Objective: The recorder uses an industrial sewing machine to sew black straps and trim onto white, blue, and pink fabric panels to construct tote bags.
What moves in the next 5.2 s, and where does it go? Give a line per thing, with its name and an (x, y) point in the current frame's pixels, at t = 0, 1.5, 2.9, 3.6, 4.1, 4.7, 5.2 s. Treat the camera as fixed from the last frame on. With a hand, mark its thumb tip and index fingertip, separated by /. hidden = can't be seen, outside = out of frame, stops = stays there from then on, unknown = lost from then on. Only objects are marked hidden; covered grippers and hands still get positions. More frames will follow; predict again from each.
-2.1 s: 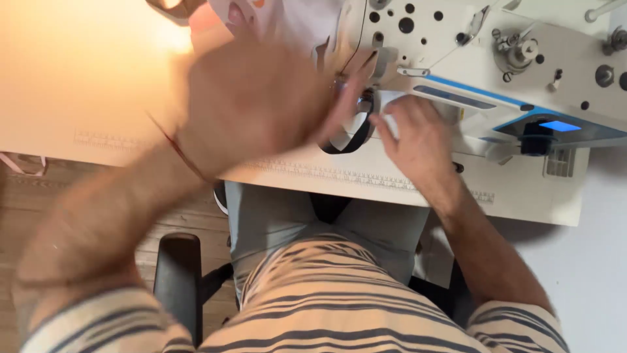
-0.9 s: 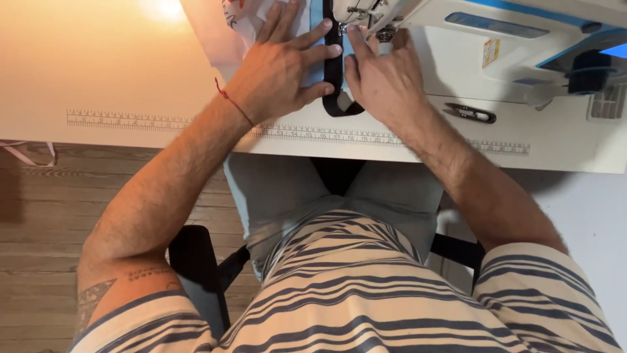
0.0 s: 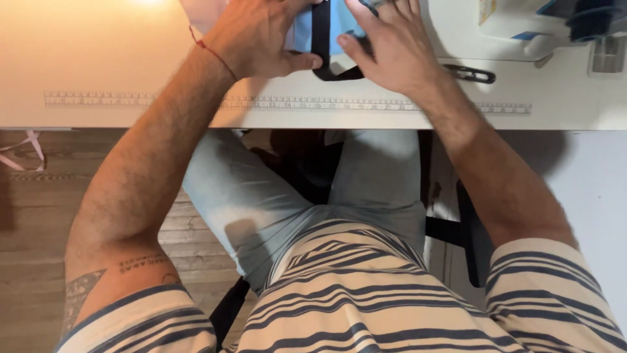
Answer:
white, blue and pink tote bag with black straps: (299, 24) outside outside outside outside outside outside
right hand: (348, 37)/outside (480, 101)/(521, 64) (480, 100)/(521, 63) (479, 102)/(519, 65) (487, 99)/(502, 72) (484, 100)/(521, 61) (482, 100)/(518, 61)

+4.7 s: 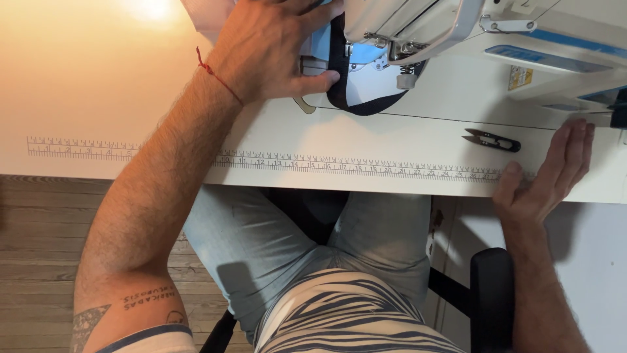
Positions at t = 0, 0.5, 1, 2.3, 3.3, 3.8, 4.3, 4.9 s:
white, blue and pink tote bag with black straps: (216, 15) (218, 11) outside (252, 56) (143, 105) (149, 114) (150, 100) (149, 108)
left hand: (331, 78)/(329, 2) (334, 71)/(330, 8) (312, 68)/(309, 5) (213, 17)/(199, 11) (308, 102)/(314, 66) (317, 119)/(330, 71) (322, 128)/(333, 85) (325, 126)/(335, 82)
right hand: (516, 161)/(563, 127) (514, 162)/(561, 127) (481, 194)/(506, 169) (359, 115)/(380, 88) (324, 178)/(323, 121) (329, 179)/(331, 123) (492, 165)/(524, 138) (499, 168)/(541, 141)

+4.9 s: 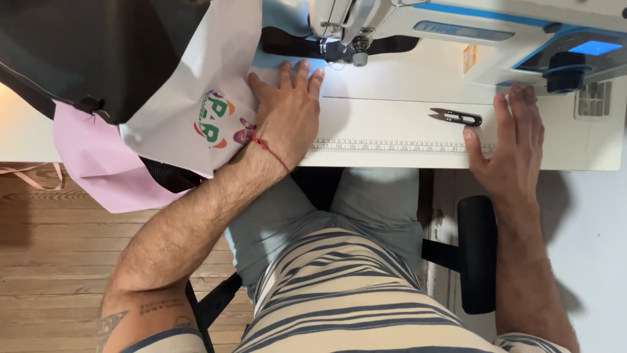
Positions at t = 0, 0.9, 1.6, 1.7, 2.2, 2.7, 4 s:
white, blue and pink tote bag with black straps: (167, 93) (168, 93) (169, 97) (169, 95) (172, 96) (170, 87) (168, 78)
right hand: (469, 133)/(499, 102) (477, 134)/(500, 108) (475, 132)/(513, 101) (474, 133)/(514, 101) (483, 136)/(499, 107) (479, 131)/(511, 102) (467, 140)/(521, 102)

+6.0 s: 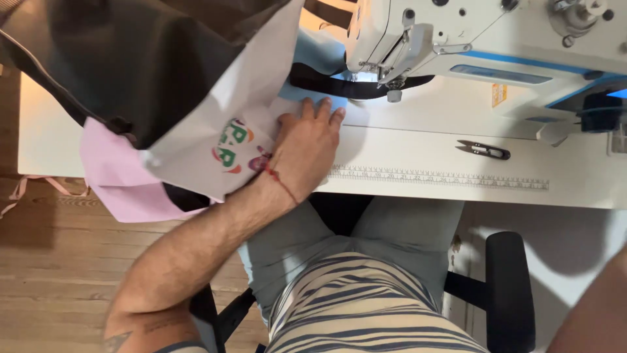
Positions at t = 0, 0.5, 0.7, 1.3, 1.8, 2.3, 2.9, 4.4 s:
white, blue and pink tote bag with black straps: (191, 108) (154, 118) (160, 115) (178, 114) (176, 130) (169, 117) (165, 107) (149, 92)
black thread snips: (484, 150) (493, 143) (430, 121) (342, 101) (348, 127) (354, 121) (376, 126) (457, 120)
left hand: (328, 136)/(336, 107) (294, 164)/(298, 143) (338, 166)/(342, 115) (348, 168)/(344, 133) (337, 149)/(332, 138) (334, 133)/(322, 121) (332, 127)/(322, 113) (322, 119)/(325, 112)

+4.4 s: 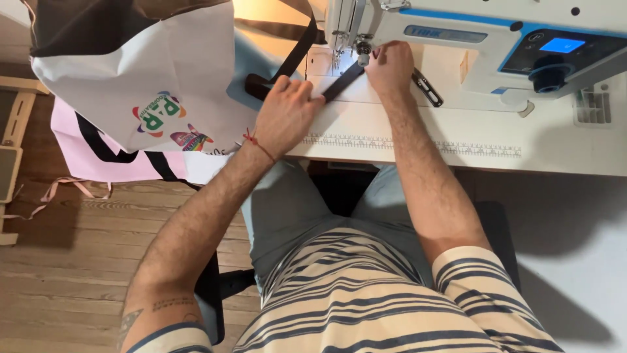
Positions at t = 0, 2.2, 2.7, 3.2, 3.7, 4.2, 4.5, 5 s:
white, blue and pink tote bag with black straps: (152, 83) (148, 101) (145, 102) (139, 94) (157, 74) (170, 90) (134, 124) (197, 192)
left hand: (312, 106)/(316, 99) (360, 120)/(346, 74) (345, 105)/(329, 63) (327, 140)/(326, 103) (152, 17)/(136, 4) (28, 59)/(21, 61) outside (246, 226)/(239, 229)

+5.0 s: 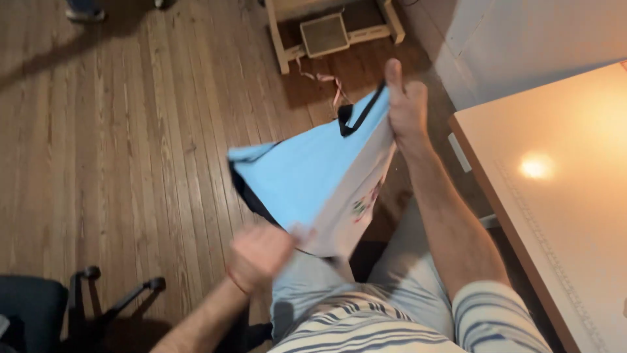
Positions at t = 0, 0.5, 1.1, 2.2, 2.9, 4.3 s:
white, blue and pink tote bag with black straps: (313, 181) (298, 179) (300, 121) (230, 141) (239, 157) (287, 211)
left hand: (299, 235)/(295, 231) (314, 103)/(287, 78) (280, 7)/(258, 34) (103, 117)/(129, 140) (99, 157)/(122, 182) (364, 168)/(362, 153)
right hand: (399, 65)/(397, 106) (351, 51)/(349, 88) (313, 47)/(317, 82) (363, 118)/(365, 91) (353, 145)/(357, 142) (375, 164)/(373, 153)

